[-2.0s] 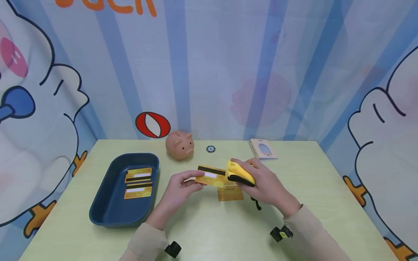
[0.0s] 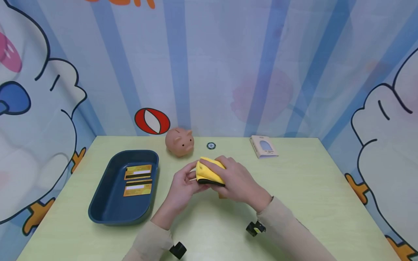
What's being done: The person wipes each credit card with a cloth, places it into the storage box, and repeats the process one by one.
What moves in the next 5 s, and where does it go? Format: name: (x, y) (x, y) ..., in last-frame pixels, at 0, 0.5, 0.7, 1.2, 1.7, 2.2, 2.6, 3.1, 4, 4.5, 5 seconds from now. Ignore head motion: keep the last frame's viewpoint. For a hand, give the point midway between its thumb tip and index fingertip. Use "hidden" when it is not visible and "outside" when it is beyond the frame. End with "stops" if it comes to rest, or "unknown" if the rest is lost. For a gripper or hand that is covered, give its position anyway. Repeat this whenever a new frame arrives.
yellow cloth with black edge: (210, 171) (211, 171) (214, 172) (222, 171) (228, 172) (230, 173) (231, 174) (232, 174) (231, 175) (233, 173) (240, 173)
gold credit card: hidden hidden (199, 171) (202, 170) (201, 171) (172, 166) (138, 163) (137, 183) (139, 187) stops
left hand: (204, 167) (200, 164) (200, 164) (195, 163) (192, 163) (165, 157) (134, 157) (132, 174) (136, 174) (143, 169) (192, 171)
right hand: (205, 171) (208, 171) (210, 171) (218, 170) (223, 171) (226, 171) (226, 172) (227, 172) (226, 173) (227, 171) (233, 171)

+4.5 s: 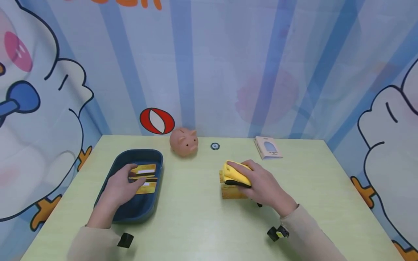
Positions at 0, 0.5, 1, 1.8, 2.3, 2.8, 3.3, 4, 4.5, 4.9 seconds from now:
yellow cloth with black edge: (236, 174) (243, 174) (245, 174) (243, 174) (242, 175) (243, 176) (244, 176) (235, 178) (223, 178) (223, 178)
gold credit card: (234, 192) (234, 192) (234, 192) (233, 192) (230, 194) (229, 196) (229, 195) (225, 186) hidden hidden
left hand: (147, 168) (196, 171) (221, 183) (223, 185) (222, 185) (222, 190) (221, 188) (219, 181) (220, 176) (219, 173)
right hand: (231, 171) (237, 171) (238, 170) (236, 171) (234, 172) (235, 172) (236, 173) (229, 175) (219, 176) (217, 176)

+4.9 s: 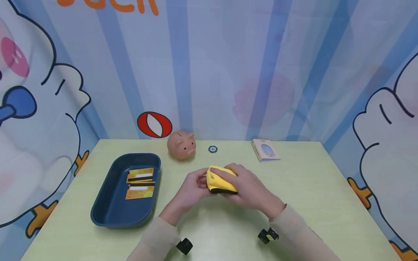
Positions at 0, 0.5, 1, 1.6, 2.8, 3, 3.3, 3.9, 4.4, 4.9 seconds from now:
yellow cloth with black edge: (221, 181) (221, 178) (226, 178) (234, 178) (242, 174) (241, 174) (240, 174) (232, 177) (215, 179) (213, 179)
left hand: (217, 176) (215, 172) (208, 170) (202, 168) (203, 174) (203, 174) (206, 175) (206, 174) (212, 174) (211, 173)
right hand: (215, 178) (215, 178) (221, 178) (227, 176) (236, 173) (235, 172) (234, 173) (226, 175) (210, 178) (208, 178)

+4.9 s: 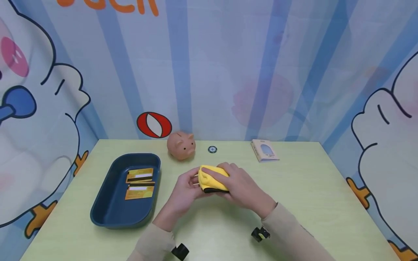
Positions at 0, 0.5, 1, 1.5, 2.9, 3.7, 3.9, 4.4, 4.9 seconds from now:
yellow cloth with black edge: (213, 179) (221, 177) (226, 177) (235, 178) (246, 182) (248, 180) stops
gold credit card: (208, 179) (205, 177) (204, 176) (179, 170) (134, 203) (136, 210) stops
left hand: (211, 173) (204, 170) (197, 168) (173, 165) (135, 189) (141, 181) (159, 174) (204, 185) (218, 179)
right hand: (208, 178) (216, 175) (221, 175) (230, 176) (240, 180) (241, 178) stops

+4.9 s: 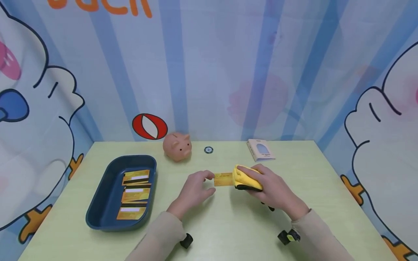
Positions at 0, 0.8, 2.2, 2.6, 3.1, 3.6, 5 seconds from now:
yellow cloth with black edge: (247, 178) (244, 179) (240, 181) (239, 179) (232, 175) (227, 177) (227, 174)
gold credit card: (225, 179) (223, 179) (221, 182) (220, 182) (216, 179) hidden (212, 174)
left hand: (214, 179) (218, 173) (218, 178) (216, 177) (220, 174) (218, 171) (209, 167)
right hand: (239, 176) (236, 177) (233, 178) (232, 176) (226, 174) (219, 176) (220, 174)

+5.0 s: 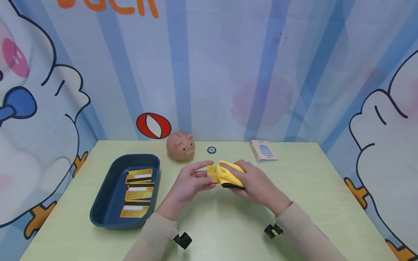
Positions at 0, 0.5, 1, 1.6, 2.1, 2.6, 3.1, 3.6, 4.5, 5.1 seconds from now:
yellow cloth with black edge: (230, 175) (237, 175) (246, 174) (245, 174) (243, 175) (235, 174) (218, 178) (214, 178) (223, 178) (235, 177)
gold credit card: (216, 174) (214, 174) (215, 178) (212, 179) (215, 180) (213, 174) hidden hidden (205, 177) (196, 176)
left hand: (212, 167) (207, 166) (206, 171) (203, 173) (207, 175) (209, 174) (212, 172) (211, 171) (200, 169) (188, 169)
right hand: (223, 174) (231, 174) (240, 172) (239, 172) (237, 172) (230, 172) (213, 176) (209, 177) (218, 176) (229, 174)

